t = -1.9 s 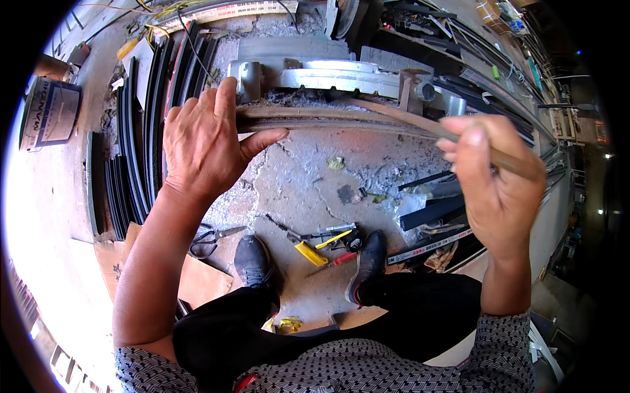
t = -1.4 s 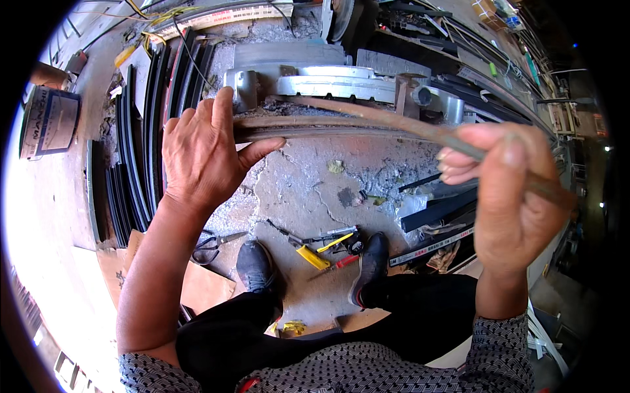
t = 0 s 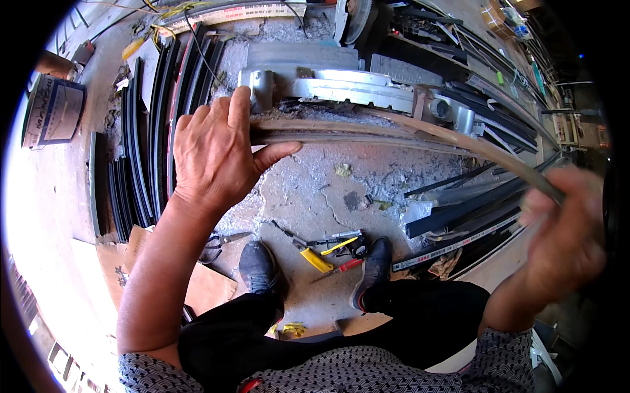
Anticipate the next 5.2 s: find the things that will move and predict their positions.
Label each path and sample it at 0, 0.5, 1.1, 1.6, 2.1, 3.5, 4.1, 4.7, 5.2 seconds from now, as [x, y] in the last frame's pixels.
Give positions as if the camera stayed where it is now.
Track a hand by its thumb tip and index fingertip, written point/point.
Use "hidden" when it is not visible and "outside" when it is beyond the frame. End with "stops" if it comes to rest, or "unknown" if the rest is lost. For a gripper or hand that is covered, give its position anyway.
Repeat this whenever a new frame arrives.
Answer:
long rusty metal rod: [484, 148] [478, 159] [465, 161] [428, 138] [435, 152] [420, 151] [449, 166] [431, 167] [467, 163]
miter saw mounted on a wooden board: [346, 85] [347, 85] [349, 86] [346, 89] [353, 89] [344, 91] [349, 93] [339, 96] [340, 98]
left hand: [291, 150]/[242, 88] [295, 151]/[245, 90] [292, 152]/[243, 92] [292, 155]/[243, 93] [290, 151]/[244, 90] [297, 160]/[246, 102] stops
right hand: [576, 181]/[545, 173] [546, 183]/[523, 172] [503, 162]/[480, 155] [468, 139]/[446, 136] [459, 158]/[447, 154] [442, 158]/[440, 154] [494, 189]/[480, 174] [509, 212]/[488, 199] [584, 240]/[559, 203]

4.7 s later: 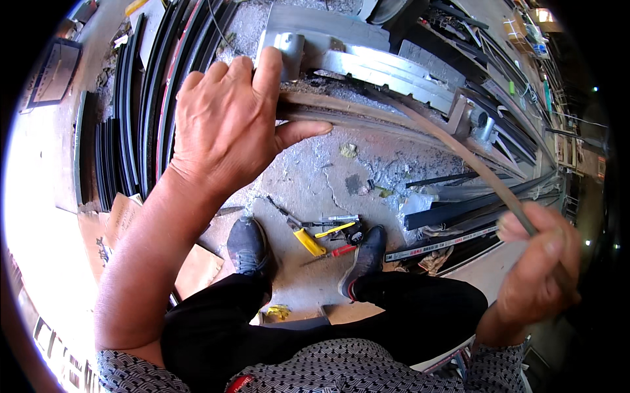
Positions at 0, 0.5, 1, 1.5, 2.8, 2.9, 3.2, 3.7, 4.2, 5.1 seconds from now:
long rusty metal rod: [477, 165] [505, 167] [510, 168] [481, 180] [424, 138] [419, 134] [423, 138] [427, 139] [468, 175] [474, 193]
miter saw mounted on a wooden board: [379, 68] [379, 71] [386, 74] [397, 86] [390, 86] [390, 86] [390, 86] [392, 85] stops
left hand: [316, 134]/[267, 57] [317, 133]/[270, 56] [319, 138]/[274, 62] [328, 146]/[292, 61] [330, 141]/[293, 60] [330, 142]/[293, 60] [331, 143]/[294, 60] [330, 145]/[294, 61] [323, 145]/[292, 58] [324, 145]/[288, 56]
right hand: [550, 227]/[525, 209] [599, 266]/[581, 226] [599, 230]/[573, 204] [541, 226]/[518, 198] [435, 141]/[433, 133] [434, 141]/[432, 132] [438, 148]/[435, 138] [444, 150]/[440, 139] [496, 190]/[485, 179] [543, 249]/[511, 215]

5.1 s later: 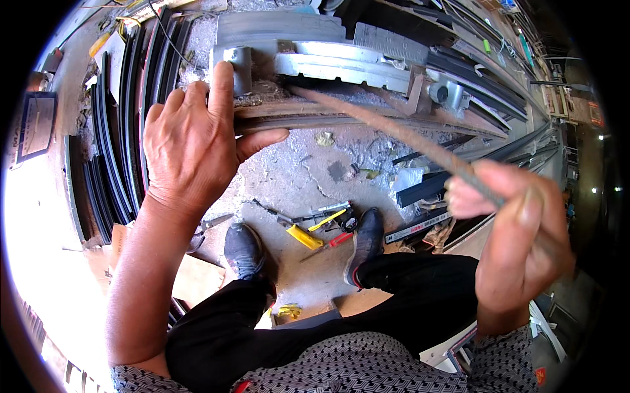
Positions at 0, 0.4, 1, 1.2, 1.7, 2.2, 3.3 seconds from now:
long rusty metal rod: [428, 149] [435, 158] [434, 127] [441, 132] [391, 127] [386, 102] [402, 124]
right hand: [532, 200]/[485, 166] [539, 217]/[496, 171] [498, 150]/[462, 129] [500, 157]/[471, 136] [428, 141]/[409, 123] [404, 112]/[391, 103] [433, 140]/[420, 126]

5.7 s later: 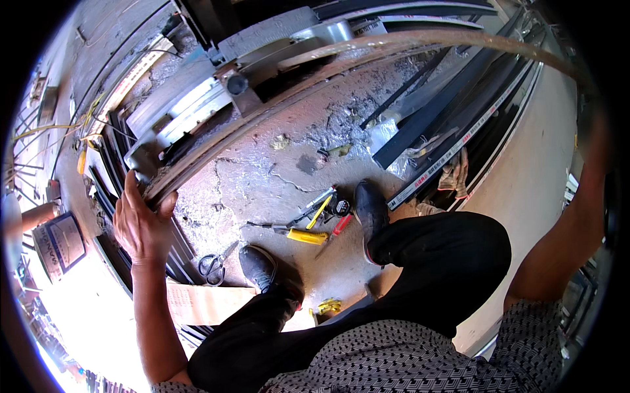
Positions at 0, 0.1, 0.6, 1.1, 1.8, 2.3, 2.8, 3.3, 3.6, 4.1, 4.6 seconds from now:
long rusty metal rod: hidden hidden [379, 53] [380, 49] [445, 55] [356, 91] [282, 132] [300, 142] [288, 170] [283, 174] [286, 179]
miter saw mounted on a wooden board: [222, 86] [218, 88] [210, 91] [207, 92] [215, 96] [239, 98] [225, 118] [236, 133] [243, 133] [240, 124] [241, 124]
left hand: [177, 192]/[130, 170] [174, 194]/[129, 170] [172, 198]/[129, 176] [169, 199]/[128, 177] [182, 201]/[134, 176] [204, 213]/[153, 187] [215, 219]/[165, 194] [224, 226]/[181, 202] [227, 230]/[186, 208] [250, 231]/[254, 233] [264, 182]/[300, 187]

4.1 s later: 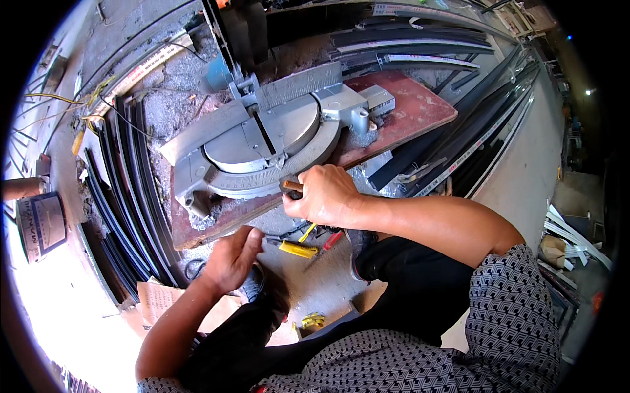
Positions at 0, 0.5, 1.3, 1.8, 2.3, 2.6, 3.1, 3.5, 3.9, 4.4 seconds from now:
long rusty metal rod: [294, 186] [297, 190] [398, 190] [470, 192] [434, 175] [411, 170] [389, 172] [387, 166] [387, 154] [380, 150]
miter saw mounted on a wooden board: [262, 133] [262, 133] [263, 132] [288, 138] [303, 133] [315, 124] [313, 124] [313, 120] [318, 115] [317, 109]
left hand: [257, 235]/[257, 238] [274, 191]/[306, 201] [264, 178]/[300, 191] [270, 169]/[308, 187] [263, 143]/[304, 168] [257, 143]/[302, 170] [255, 145]/[301, 171] [248, 140]/[307, 167] [247, 139]/[310, 166] [243, 138]/[303, 165]
right hand: [288, 199]/[309, 195] [287, 200]/[310, 198] [325, 151]/[350, 180] [522, 146]/[487, 155] [470, 167]/[447, 169] [428, 185]/[418, 176] [403, 207]/[398, 208] [403, 196]/[403, 203] [396, 169]/[395, 177] [390, 172]/[391, 177]

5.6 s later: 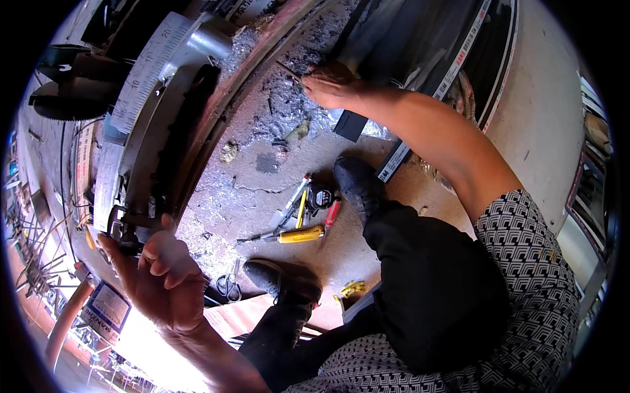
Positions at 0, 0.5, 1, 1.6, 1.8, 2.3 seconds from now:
long rusty metal rod: [297, 78] [294, 83] [304, 81] [307, 91] stops
miter saw mounted on a wooden board: [140, 133] [136, 143] [136, 154] stops
right hand: [305, 91]/[307, 91] [315, 101]/[304, 83] [330, 91]/[313, 80] [325, 92]/[309, 85] [324, 92]/[311, 85] [339, 89]/[342, 87]

